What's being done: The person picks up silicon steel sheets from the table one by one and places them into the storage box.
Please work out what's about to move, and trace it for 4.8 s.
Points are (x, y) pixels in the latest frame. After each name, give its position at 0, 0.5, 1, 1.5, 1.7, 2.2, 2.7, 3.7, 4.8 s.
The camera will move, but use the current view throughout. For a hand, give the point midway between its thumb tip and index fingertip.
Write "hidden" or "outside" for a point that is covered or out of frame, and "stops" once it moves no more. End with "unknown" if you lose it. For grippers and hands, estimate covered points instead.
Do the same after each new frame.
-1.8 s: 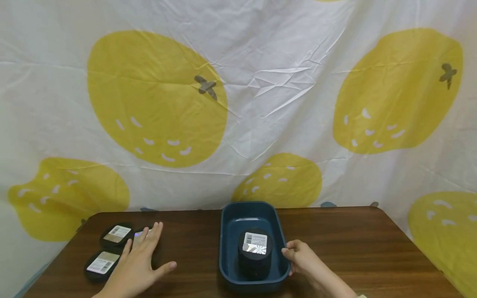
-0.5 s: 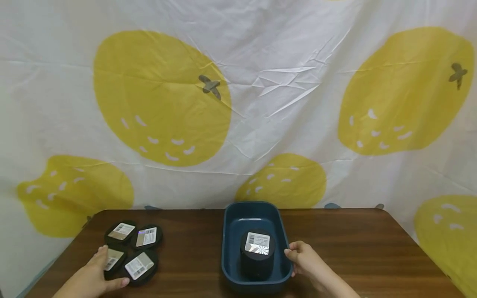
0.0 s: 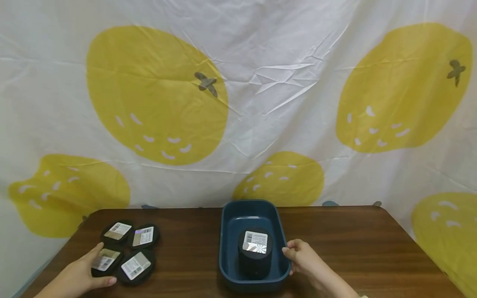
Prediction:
round black silicon steel sheet with label: (106, 261) (106, 260) (107, 260) (104, 260) (99, 258) (106, 245) (137, 235) (169, 225) (206, 213)
left hand: (116, 253) (113, 254) (112, 253) (110, 252) (105, 249) (113, 236) (142, 229) (173, 218) (205, 208)

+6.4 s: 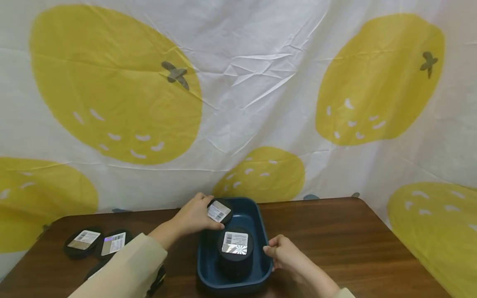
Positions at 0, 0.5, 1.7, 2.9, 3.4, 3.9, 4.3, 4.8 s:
round black silicon steel sheet with label: (218, 213) (224, 213) (232, 223) stops
left hand: (216, 207) (222, 207) (226, 215) (224, 218) (227, 211) (226, 210) (224, 208) (216, 210)

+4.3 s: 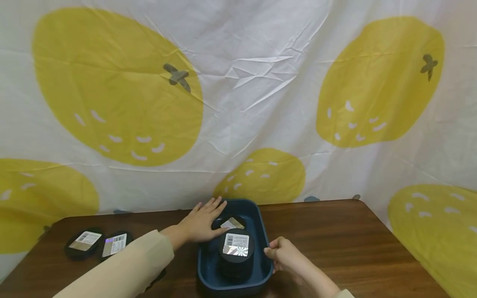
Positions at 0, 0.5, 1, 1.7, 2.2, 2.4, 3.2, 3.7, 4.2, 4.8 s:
left hand: (225, 210) (216, 212) (201, 212) (187, 214) (173, 212) (167, 211) (139, 213) (121, 213) (96, 220) (88, 228)

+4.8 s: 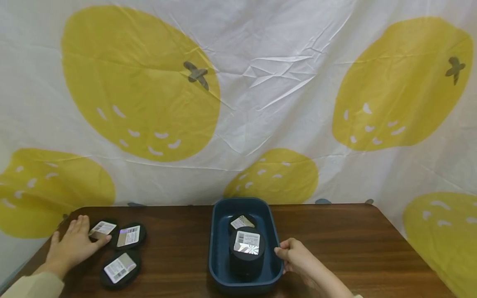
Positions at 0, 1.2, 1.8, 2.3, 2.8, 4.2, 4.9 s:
round black silicon steel sheet with label: (103, 230) (104, 230) (101, 232) (94, 232) (97, 230) (141, 216) (171, 207)
left hand: (104, 219) (108, 224) (105, 226) (100, 224) (105, 222) (149, 209) (176, 201)

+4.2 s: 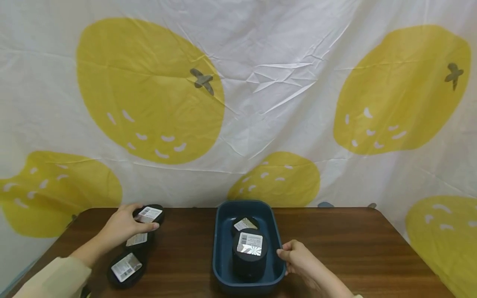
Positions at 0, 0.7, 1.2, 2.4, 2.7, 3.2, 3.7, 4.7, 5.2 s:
round black silicon steel sheet with label: (148, 215) (176, 207) (200, 197) (242, 205) (244, 212) (246, 217) stops
left hand: (154, 210) (180, 203) (202, 194) (239, 202) (240, 207) (241, 212) (242, 214) (241, 213) (240, 207)

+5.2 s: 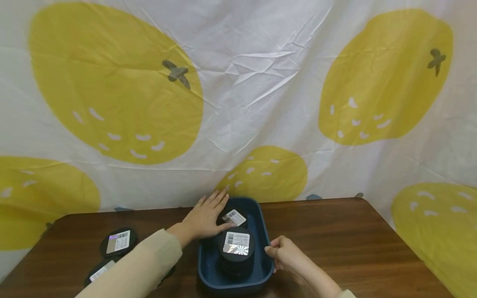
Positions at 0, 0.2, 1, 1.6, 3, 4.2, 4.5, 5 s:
left hand: (228, 205) (220, 203) (166, 203) (131, 212) (126, 232) (125, 233) (126, 231) (130, 226)

